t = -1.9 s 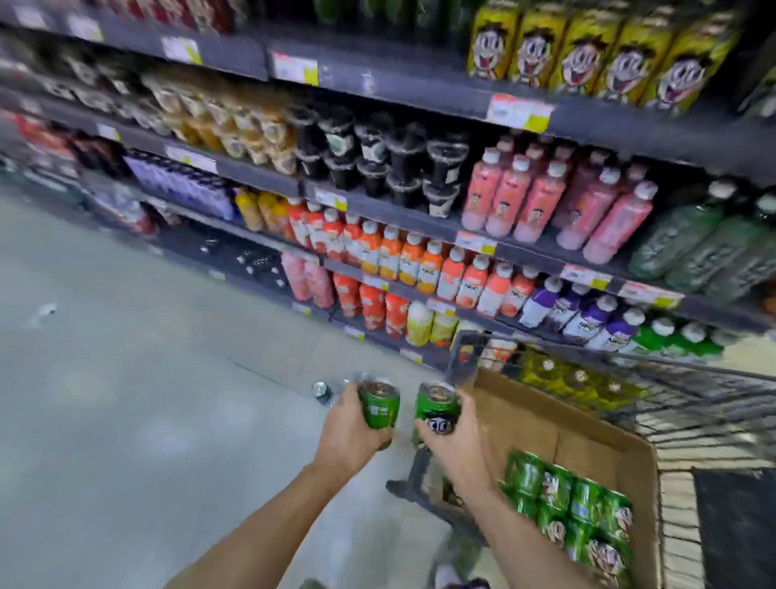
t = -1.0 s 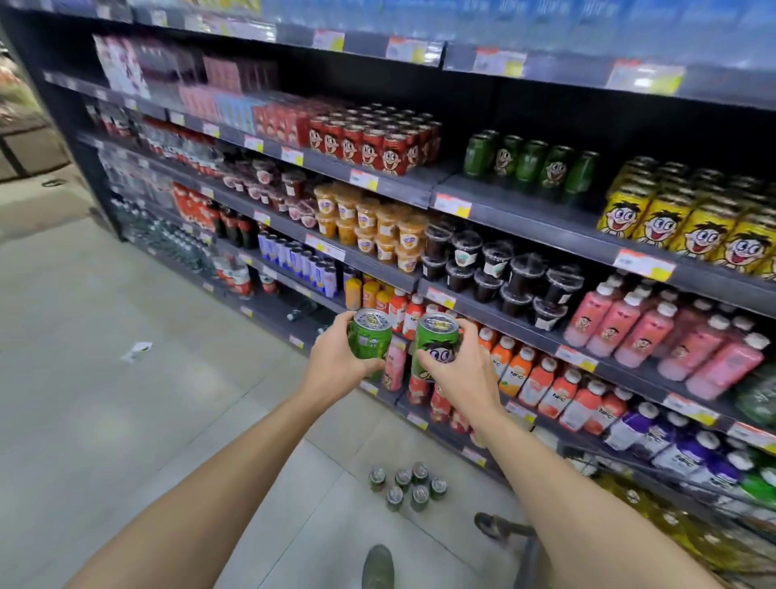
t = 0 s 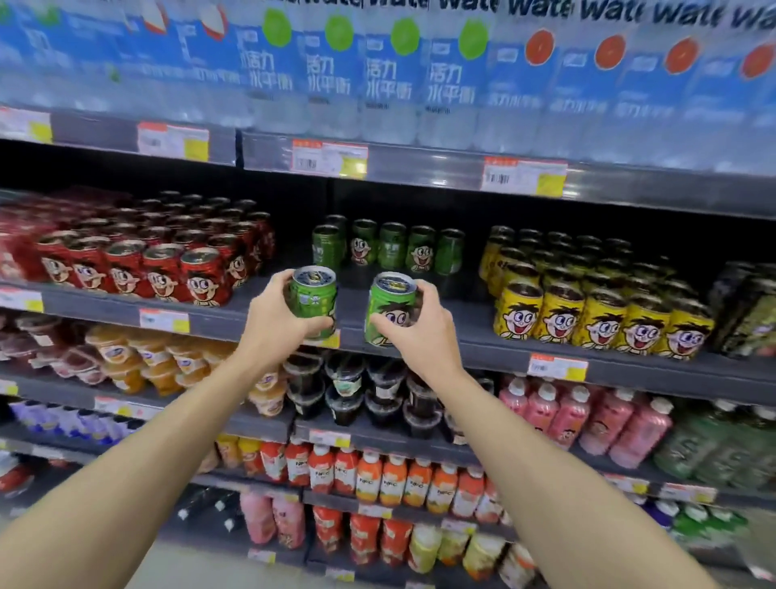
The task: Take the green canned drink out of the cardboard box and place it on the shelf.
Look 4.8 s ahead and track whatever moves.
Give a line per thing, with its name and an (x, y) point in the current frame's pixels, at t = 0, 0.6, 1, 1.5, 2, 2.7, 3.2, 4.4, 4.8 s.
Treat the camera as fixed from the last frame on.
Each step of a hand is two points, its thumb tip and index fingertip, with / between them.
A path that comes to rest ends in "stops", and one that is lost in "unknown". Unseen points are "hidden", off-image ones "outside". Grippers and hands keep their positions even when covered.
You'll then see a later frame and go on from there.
green drink can: (313, 299) (339, 284) (341, 285) (340, 286) (337, 285) (353, 260) (358, 251) stops
green drink can: (392, 307) (373, 284) (371, 289) (372, 291) stops
left hand: (334, 322)/(302, 273) (346, 301)/(328, 262) (346, 301)/(329, 263) (347, 303)/(325, 265) (348, 297)/(318, 277) (358, 277)/(336, 262) (363, 263)/(342, 247) (333, 304)/(326, 298) (329, 305)/(324, 304)
right hand: (373, 315)/(407, 284) (359, 290)/(396, 268) (356, 299)/(392, 275) (359, 301)/(389, 275) (359, 303)/(390, 276) stops

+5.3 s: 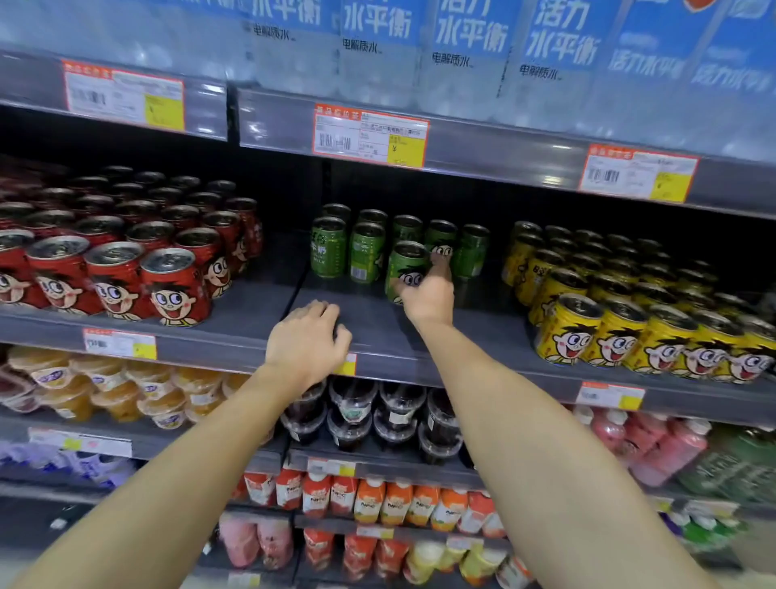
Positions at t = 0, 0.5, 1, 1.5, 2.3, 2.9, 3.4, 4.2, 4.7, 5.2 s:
left hand: (339, 322)/(330, 320) (340, 325)/(328, 326) (343, 322)/(332, 319) (342, 324)/(332, 324) (362, 464)/(350, 407) outside outside outside outside outside
right hand: (396, 282)/(429, 259) (397, 264)/(427, 244) (399, 305)/(420, 293) (403, 335)/(423, 328) (420, 473)/(437, 420) outside outside unknown

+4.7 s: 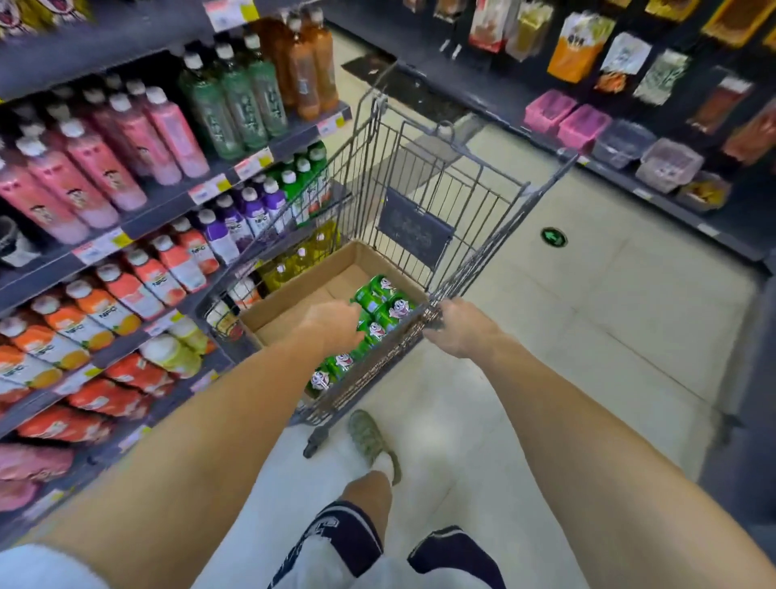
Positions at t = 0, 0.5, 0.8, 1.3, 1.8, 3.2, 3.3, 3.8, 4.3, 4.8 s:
green drink can: (338, 327) (338, 327) (338, 327) (333, 329) (326, 319) outside outside outside outside outside
green drink can: (361, 317) (361, 317) (361, 317) (348, 317) (345, 305) outside outside outside outside outside
left hand: (365, 329)/(350, 309) (346, 305)/(333, 298) (346, 319)/(333, 315) (340, 317)/(320, 332) (338, 310)/(314, 324) outside outside outside outside outside
right hand: (422, 328)/(438, 317) (376, 291)/(385, 277) (364, 314)/(368, 305) (343, 323)/(354, 309) (342, 314)/(345, 301) outside outside outside outside outside

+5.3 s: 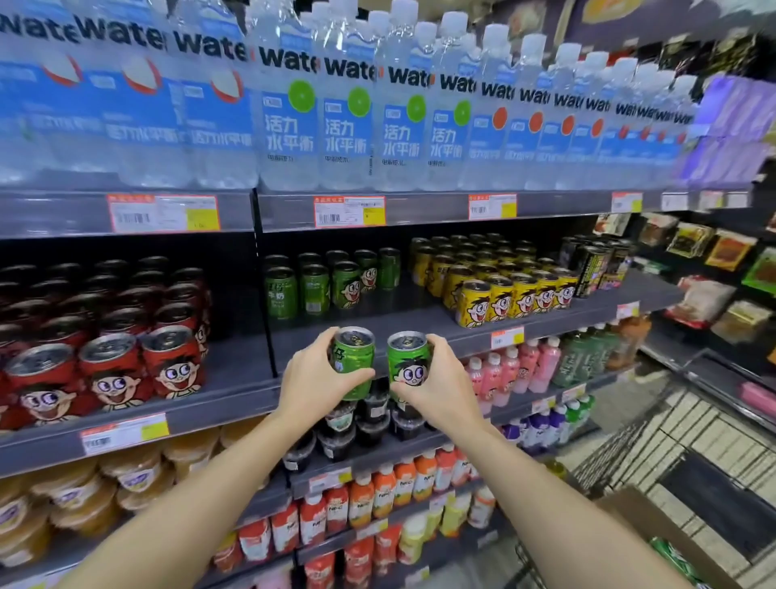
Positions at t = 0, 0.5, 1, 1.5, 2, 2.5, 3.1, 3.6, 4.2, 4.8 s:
green drink can: (353, 358) (375, 318) (389, 315) (398, 313) (400, 309) (393, 308) (376, 280) stops
green drink can: (409, 362) (427, 313) (435, 304) (433, 305) stops
left hand: (374, 369)/(340, 326) (398, 321)/(359, 289) (412, 317)/(371, 291) (419, 315)/(381, 291) (419, 318)/(396, 293) (411, 317)/(378, 302) (387, 293)/(362, 283) (386, 289)/(362, 280) (384, 312)/(364, 313) (377, 344)/(360, 349)
right hand: (392, 383)/(417, 339) (413, 329)/(438, 290) (426, 317)/(445, 281) (426, 318)/(442, 286) (420, 319)/(437, 290) (420, 315)/(437, 291) (420, 315)/(437, 291) (419, 315)/(437, 289) (418, 317)/(435, 292) (420, 318)/(440, 287)

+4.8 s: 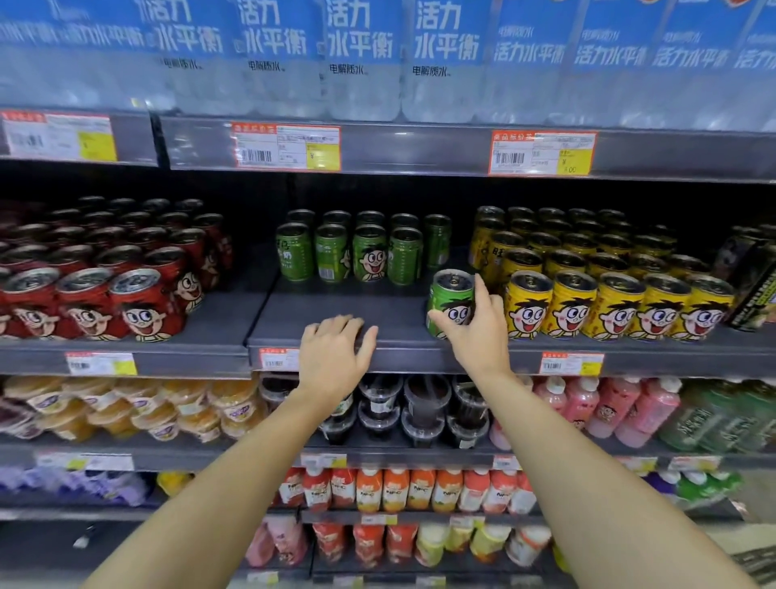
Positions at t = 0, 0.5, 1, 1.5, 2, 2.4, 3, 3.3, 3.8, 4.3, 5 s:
green drink can: (451, 301) (451, 296) (444, 267) (441, 256) stops
left hand: (369, 332)/(356, 332) (368, 336)/(354, 334) (365, 334)/(354, 331) (367, 336)/(355, 332) (367, 338)/(355, 338) (368, 337)/(355, 344) (389, 344)/(362, 329) (403, 378)/(375, 324) outside/(382, 544) outside outside
right hand: (433, 310)/(477, 274) (443, 306)/(469, 281) (440, 270)/(460, 257) (434, 258)/(455, 244) (433, 259)/(456, 241) (422, 281)/(438, 284) (417, 326)/(436, 321) (434, 365)/(451, 325) outside/(489, 558) outside outside

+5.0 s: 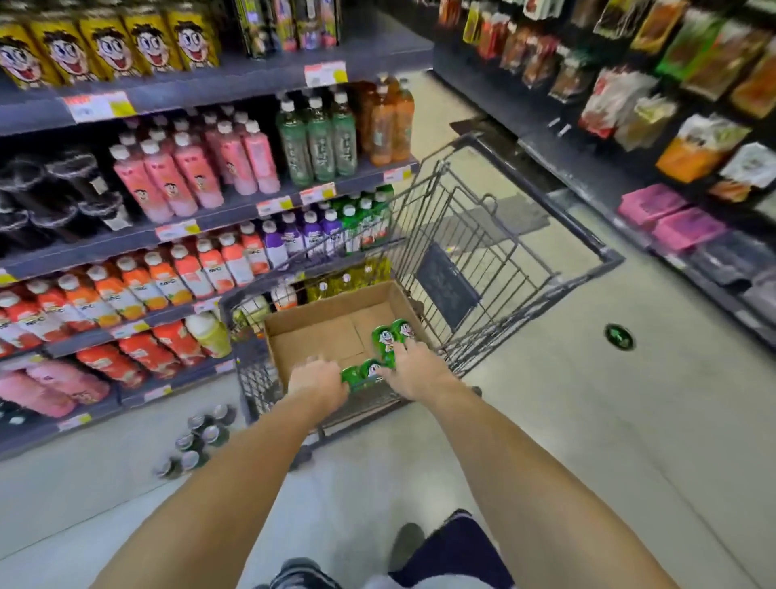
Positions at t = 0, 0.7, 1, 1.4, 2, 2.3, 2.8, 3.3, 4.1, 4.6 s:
green drink can: (384, 341) (384, 341) (384, 341) (384, 341) (382, 340) (377, 330) (375, 306) (328, 296) outside outside
green drink can: (403, 333) (403, 333) (403, 333) (403, 333) (398, 332) (398, 323) (408, 288) (357, 280) outside outside
left hand: (347, 380)/(333, 369) (386, 325)/(373, 321) (378, 318)/(373, 321) (385, 330)/(373, 328) (393, 339)/(371, 344) (391, 330)/(367, 332) (395, 307)/(366, 312) (353, 293)/(313, 294) outside outside
right hand: (379, 365)/(400, 347) (413, 314)/(428, 311) (400, 330)/(405, 325) (401, 335)/(402, 322) (391, 332)/(404, 332) (389, 324)/(400, 317) (403, 296)/(410, 283) (359, 294)/(342, 264) outside outside

